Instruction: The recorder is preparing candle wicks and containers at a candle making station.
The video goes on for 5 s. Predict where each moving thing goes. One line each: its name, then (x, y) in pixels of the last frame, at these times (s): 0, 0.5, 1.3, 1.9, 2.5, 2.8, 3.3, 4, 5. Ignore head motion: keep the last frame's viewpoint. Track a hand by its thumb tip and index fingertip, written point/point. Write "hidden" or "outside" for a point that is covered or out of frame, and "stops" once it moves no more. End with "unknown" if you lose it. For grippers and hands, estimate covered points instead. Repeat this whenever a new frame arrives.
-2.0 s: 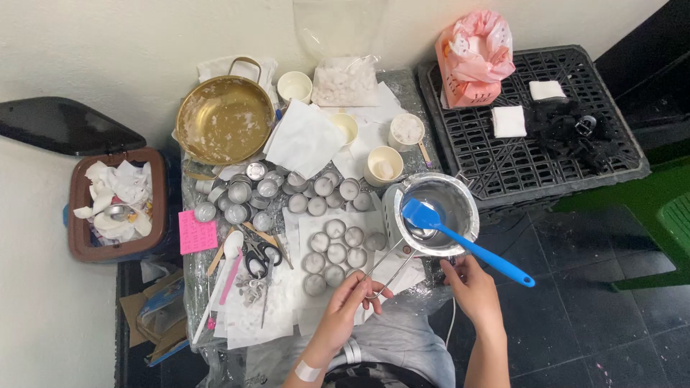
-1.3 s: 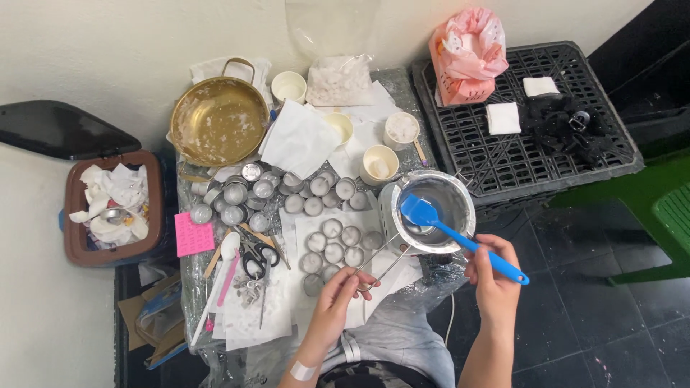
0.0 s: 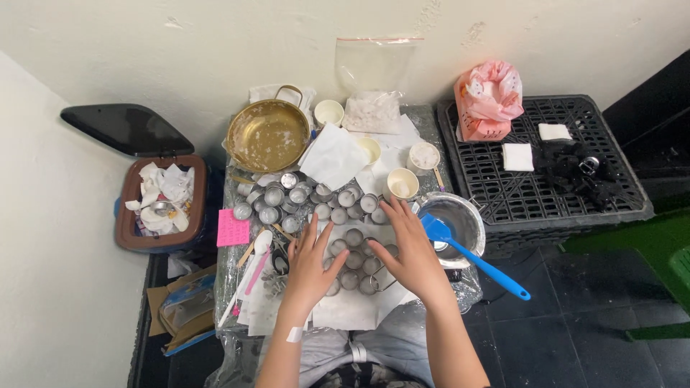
left hand: (346, 254)/(329, 223) (344, 253)/(331, 223) (364, 258)/(327, 206) (356, 257)/(325, 210) (359, 283)/(335, 239) (360, 284)/(337, 241) (359, 274)/(342, 231) (336, 173)/(309, 143) (336, 192)/(321, 160)
right hand: (369, 244)/(383, 201) (375, 247)/(386, 206) (355, 244)/(369, 195) (362, 251)/(375, 203) (362, 274)/(372, 229) (359, 270)/(370, 226) (356, 264)/(363, 222) (339, 164)/(362, 123) (337, 195)/(359, 147)

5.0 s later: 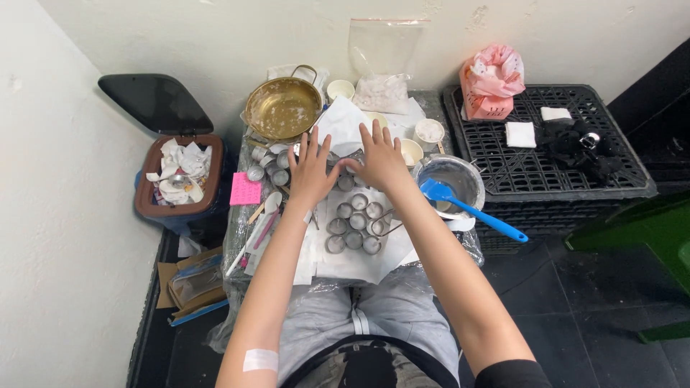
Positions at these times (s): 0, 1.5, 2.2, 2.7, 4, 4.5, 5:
blue silicone spatula: (471, 210) (471, 210) (471, 195) (487, 191) (481, 200) (470, 195) (480, 204)
left hand: (341, 165)/(328, 135) (373, 223)/(376, 214) (388, 229)/(387, 206) (390, 227)/(397, 202) (397, 217)/(398, 195) stops
right hand: (342, 165)/(363, 123) (370, 231)/(366, 213) (482, 182)/(481, 187) (490, 168)/(490, 175) (484, 177)/(479, 191) (474, 177)/(475, 189) (488, 178)/(480, 195)

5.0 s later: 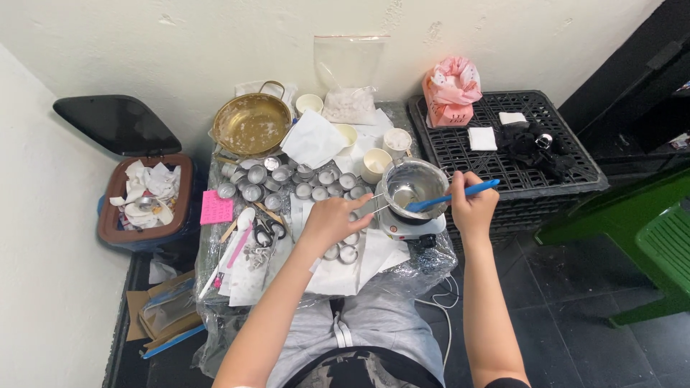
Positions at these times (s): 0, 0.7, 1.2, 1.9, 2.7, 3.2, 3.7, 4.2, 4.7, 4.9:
blue silicone spatula: (450, 197) (448, 194) (438, 191) (438, 193) (446, 195) (444, 199) (459, 206) (466, 211) stops
right hand: (454, 172)/(449, 189) (450, 171)/(448, 186) (442, 173)/(441, 186) (443, 176)/(443, 188) (448, 173)/(450, 188) (446, 178)/(448, 194) (452, 201)/(460, 203) (464, 204)/(466, 206) (494, 202)/(476, 207) (498, 207)/(476, 213)

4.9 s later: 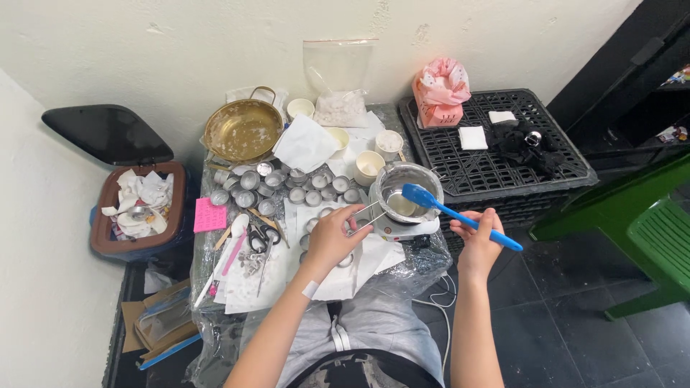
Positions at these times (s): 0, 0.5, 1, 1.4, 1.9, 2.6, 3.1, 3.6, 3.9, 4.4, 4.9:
blue silicone spatula: (459, 217) (452, 212) (424, 202) (429, 203) (448, 202) (449, 203) (438, 196) (452, 202) (458, 210) (467, 216) (469, 216)
left hand: (370, 230)/(364, 207) (372, 231)/(370, 205) (367, 224)/(366, 200) (369, 228)/(363, 205) (367, 228)/(362, 205) (366, 227)/(360, 206) (367, 228)/(360, 206) (368, 229)/(362, 208) (369, 228)/(366, 206) (314, 242)/(310, 222) (294, 256)/(291, 244)
right hand: (491, 210)/(470, 216) (463, 207)/(456, 207) (429, 206)/(429, 200) (438, 201)/(434, 200) (455, 190)/(447, 195) (457, 191)/(449, 197) (450, 187)/(446, 191) (456, 205)/(457, 200) (465, 210)/(467, 208) (500, 215)/(481, 219) (503, 214)/(486, 218)

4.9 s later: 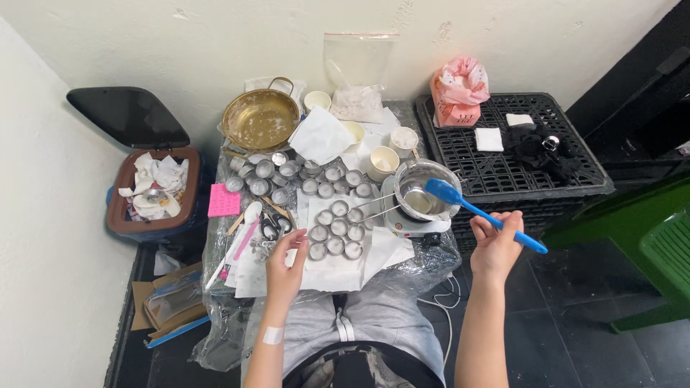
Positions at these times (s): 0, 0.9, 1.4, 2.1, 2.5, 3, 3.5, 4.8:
blue silicone spatula: (483, 216) (448, 200) (355, 192) (334, 193) (341, 193) (363, 203) (367, 201) (374, 218)
steel melting pot with wire handle: (427, 191) (385, 194) (315, 196) (299, 195) (308, 192) (332, 199) (320, 199) (291, 203)
left hand: (306, 244)/(304, 232) (349, 233)/(339, 238) (296, 251)/(291, 257) (286, 253)/(283, 257) (294, 248)/(291, 254) (314, 254)/(309, 259) (304, 254)/(299, 260) (283, 257)/(276, 262)
right hand: (519, 214)/(500, 218) (482, 195)/(463, 197) (377, 187)/(371, 184) (360, 244)/(366, 243) (385, 260)/(389, 259) (393, 202)/(389, 188) (395, 205)/(387, 197) (415, 224)/(404, 216)

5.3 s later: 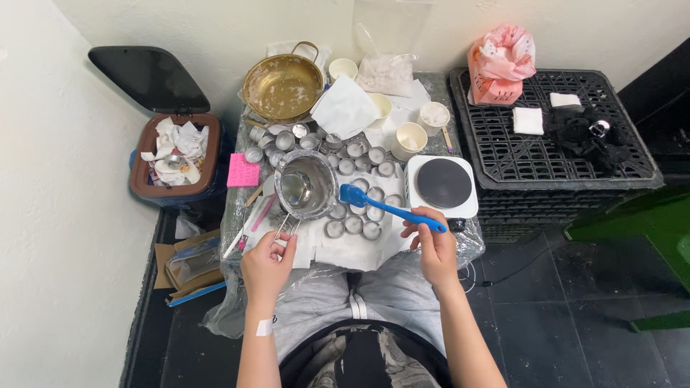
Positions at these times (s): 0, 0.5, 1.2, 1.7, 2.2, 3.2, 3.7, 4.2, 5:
blue silicone spatula: (391, 209) (366, 195) (374, 206) (387, 226) (391, 224) (377, 207) (408, 220) (407, 233) (395, 201)
steel melting pot with wire handle: (307, 184) (311, 190) (310, 189) (301, 187) (305, 188) (338, 190) (321, 189) (320, 189) (340, 191)
left hand: (294, 237)/(287, 242) (299, 242)/(292, 245) (298, 242)/(291, 242) (291, 241)/(284, 240) (292, 241)/(285, 240) (320, 245)/(312, 242) (307, 242)/(298, 238) (306, 243)/(298, 239) (321, 244)/(314, 239)
right hand: (422, 224)/(415, 211) (396, 200)/(390, 191) (417, 210)/(404, 205) (427, 233)/(417, 224) (424, 233)/(415, 224) (419, 209)/(406, 205) (451, 230)/(439, 222) (435, 248)/(427, 235) (426, 208)/(419, 200)

